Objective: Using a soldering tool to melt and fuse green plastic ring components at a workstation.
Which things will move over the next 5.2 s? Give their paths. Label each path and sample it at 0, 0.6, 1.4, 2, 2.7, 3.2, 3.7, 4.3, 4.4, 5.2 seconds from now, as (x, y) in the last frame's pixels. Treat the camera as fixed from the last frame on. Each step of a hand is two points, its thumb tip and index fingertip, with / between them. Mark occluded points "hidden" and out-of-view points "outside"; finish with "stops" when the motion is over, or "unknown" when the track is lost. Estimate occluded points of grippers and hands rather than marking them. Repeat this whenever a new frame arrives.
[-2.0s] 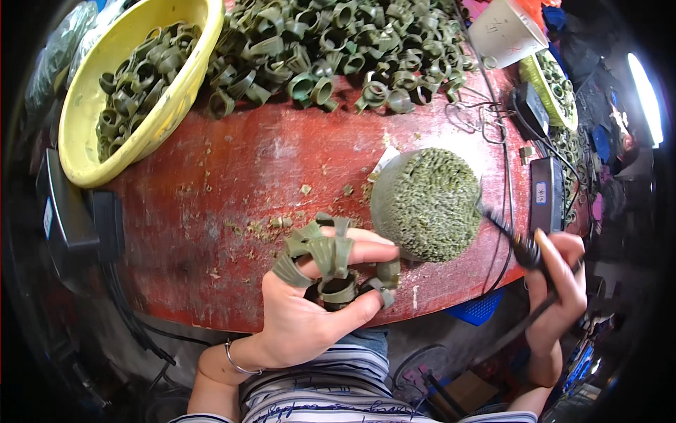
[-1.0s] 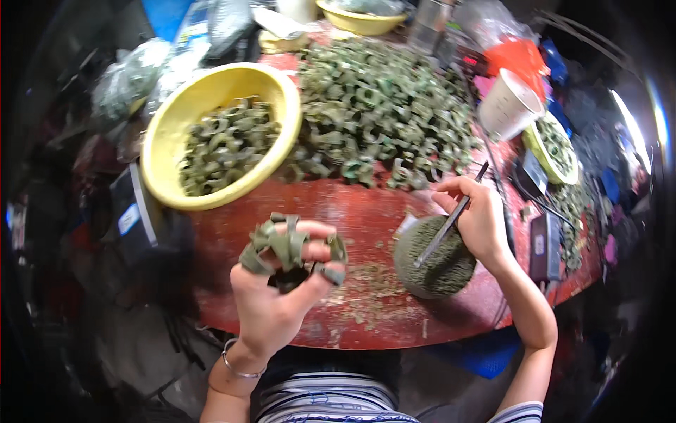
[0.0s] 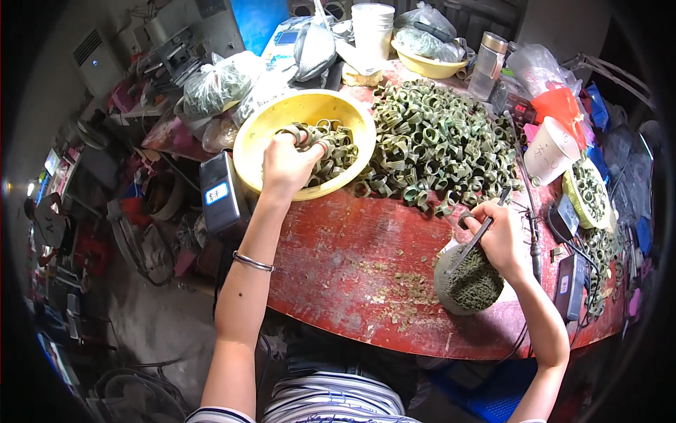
flat metal scraping blade: (477, 235) (486, 277) (497, 326) (481, 334) (499, 312) (492, 327) (497, 341) (484, 332) (485, 332) (478, 339)
bunch of green plastic rings: (304, 141) (317, 153) hidden hidden hidden hidden hidden hidden hidden hidden
green plastic ring: (466, 221) (466, 252) (439, 300) (434, 298) (433, 314) (433, 309) (434, 305) (438, 316) stops
left hand: (321, 144)/(310, 143) (299, 149)/(288, 139) (432, 315)/(448, 285) (430, 301)/(438, 284) (431, 321)/(442, 301) (428, 312)/(443, 300) (435, 319)/(447, 293) (432, 332)/(442, 300) stops
right hand: (469, 221)/(475, 220) (472, 255)/(472, 247) (517, 331)/(484, 282) (450, 330)/(454, 309) (453, 306)/(453, 299) (467, 326)/(457, 318) (450, 352)/(466, 320) (442, 333)/(450, 317) (444, 332)/(451, 316) (437, 336)/(452, 317)

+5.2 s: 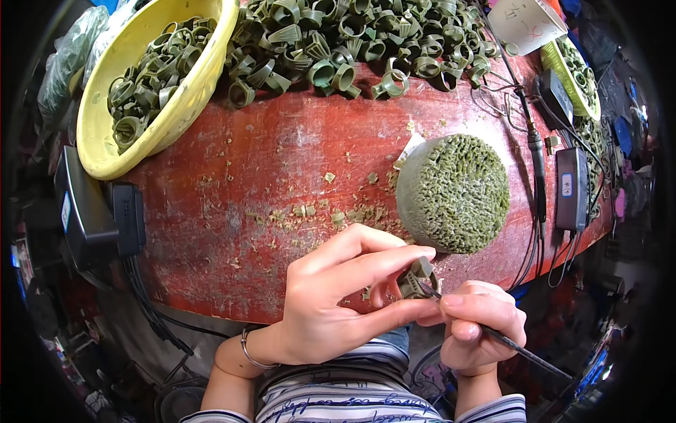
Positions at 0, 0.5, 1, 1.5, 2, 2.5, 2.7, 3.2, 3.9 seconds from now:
flat metal scraping blade: (496, 334) (504, 344) (500, 332) (492, 286) (509, 295) (506, 312) (505, 314) (509, 311) (543, 298)
green plastic ring: (420, 281) (421, 285) (415, 280) (427, 291) (427, 291) (430, 300) (434, 302) stops
left hand: (422, 310)/(424, 251) (422, 309)/(429, 252) (419, 302)/(425, 247) (413, 293)/(429, 226) (427, 293)/(421, 247) (391, 291)/(441, 251) (401, 290)/(452, 240) (404, 286)/(460, 240) (413, 286)/(456, 266)
right hand: (428, 328)/(448, 296) (435, 337)/(460, 307) (438, 318)/(467, 293) (436, 273)/(446, 244) (447, 275)/(454, 256) (442, 284)/(459, 267) (443, 283)/(464, 268) (450, 277)/(469, 262) (489, 276)/(500, 248)

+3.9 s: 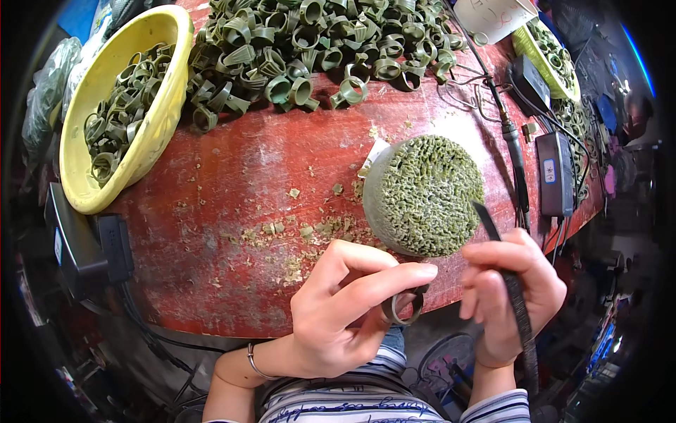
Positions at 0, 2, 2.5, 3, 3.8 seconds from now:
flat metal scraping blade: (517, 296) (484, 295) (481, 300) (474, 307) (523, 297)
left hand: (383, 291)/(417, 272) (396, 290)/(419, 240) (385, 294)/(435, 256) (378, 293)/(430, 269) (406, 284)/(424, 271)
right hand: (455, 278)/(465, 249) (427, 281)/(447, 255) (421, 277)/(445, 254) (413, 285)/(442, 258) (521, 238)/(508, 224)

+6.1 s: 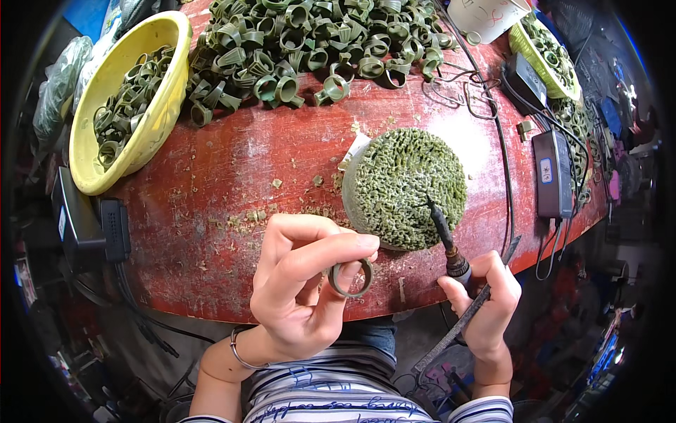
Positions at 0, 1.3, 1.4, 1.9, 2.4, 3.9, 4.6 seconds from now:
black soldering iron: hidden (478, 237) (484, 236) (505, 244) (492, 244) (456, 238) (459, 239)
flat metal scraping blade: hidden (467, 324) (473, 325) (482, 323) (475, 323) (447, 320) (452, 321)
green plastic ring: (351, 277) (389, 293) (393, 294) (405, 292) (399, 286) (357, 283) (369, 275)
left hand: (344, 262)/(366, 238) (366, 283)/(411, 259) (369, 285)/(413, 260) (393, 291)/(403, 247) (392, 285)/(394, 237) (347, 285)/(351, 260) (376, 298)/(357, 243)

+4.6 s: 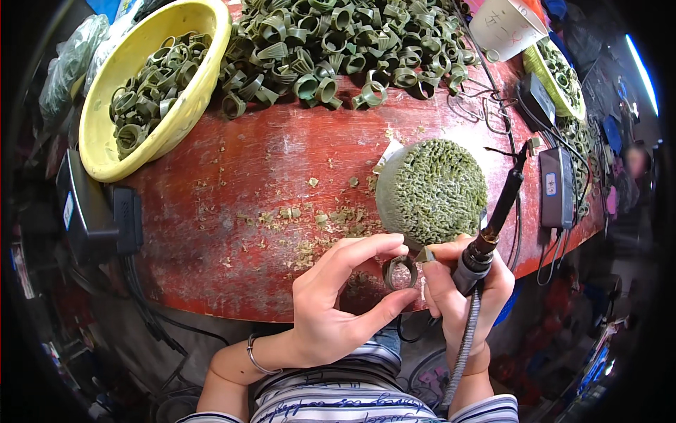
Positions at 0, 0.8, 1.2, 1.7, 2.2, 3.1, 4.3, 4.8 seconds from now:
black soldering iron: (485, 241) (498, 236) (484, 254) (474, 258) (485, 250) (494, 246) (490, 247) (482, 257)
flat metal scraping blade: (473, 315) (488, 312) (485, 317) (481, 311) (480, 318) (484, 317) (480, 318) (485, 320)
green plastic ring: (400, 273) (394, 275) (391, 278) (394, 276) (412, 281) (422, 283) (419, 279) (403, 269)
left hand: (404, 295)/(392, 243) (403, 298)/(393, 250) (402, 300)/(388, 250) (401, 302)/(388, 250) (412, 306)/(410, 256) (417, 308)/(417, 231) (415, 297)/(436, 256) (399, 285)/(414, 244)
right hand: (423, 266)/(434, 251) (446, 262)/(455, 249) (447, 276)/(458, 264) (451, 285)/(467, 277) (432, 277)/(443, 259) (434, 273)/(446, 257) (439, 275)/(451, 249) (460, 281)/(477, 277)

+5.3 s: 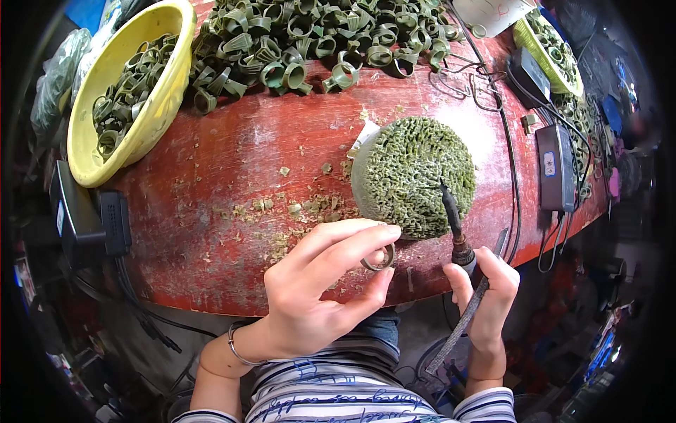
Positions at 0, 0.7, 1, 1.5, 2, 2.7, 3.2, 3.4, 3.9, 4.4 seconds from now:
black soldering iron: (461, 243) (459, 240) (461, 270) (428, 278) (427, 277) (427, 276) (431, 277) (464, 258) (456, 244) (464, 267)
flat metal scraping blade: (472, 306) (471, 306) (468, 326) (446, 328) (444, 328) (442, 329) (444, 329) (464, 325) (464, 311) (466, 330)
left hand: (381, 270)/(389, 229) (358, 262)/(367, 219) (363, 264)/(369, 216) (368, 270)/(371, 215) stops
right hand: (443, 270)/(463, 264) (442, 270)/(461, 265) (426, 298)/(451, 282) (403, 303)/(429, 285) unknown

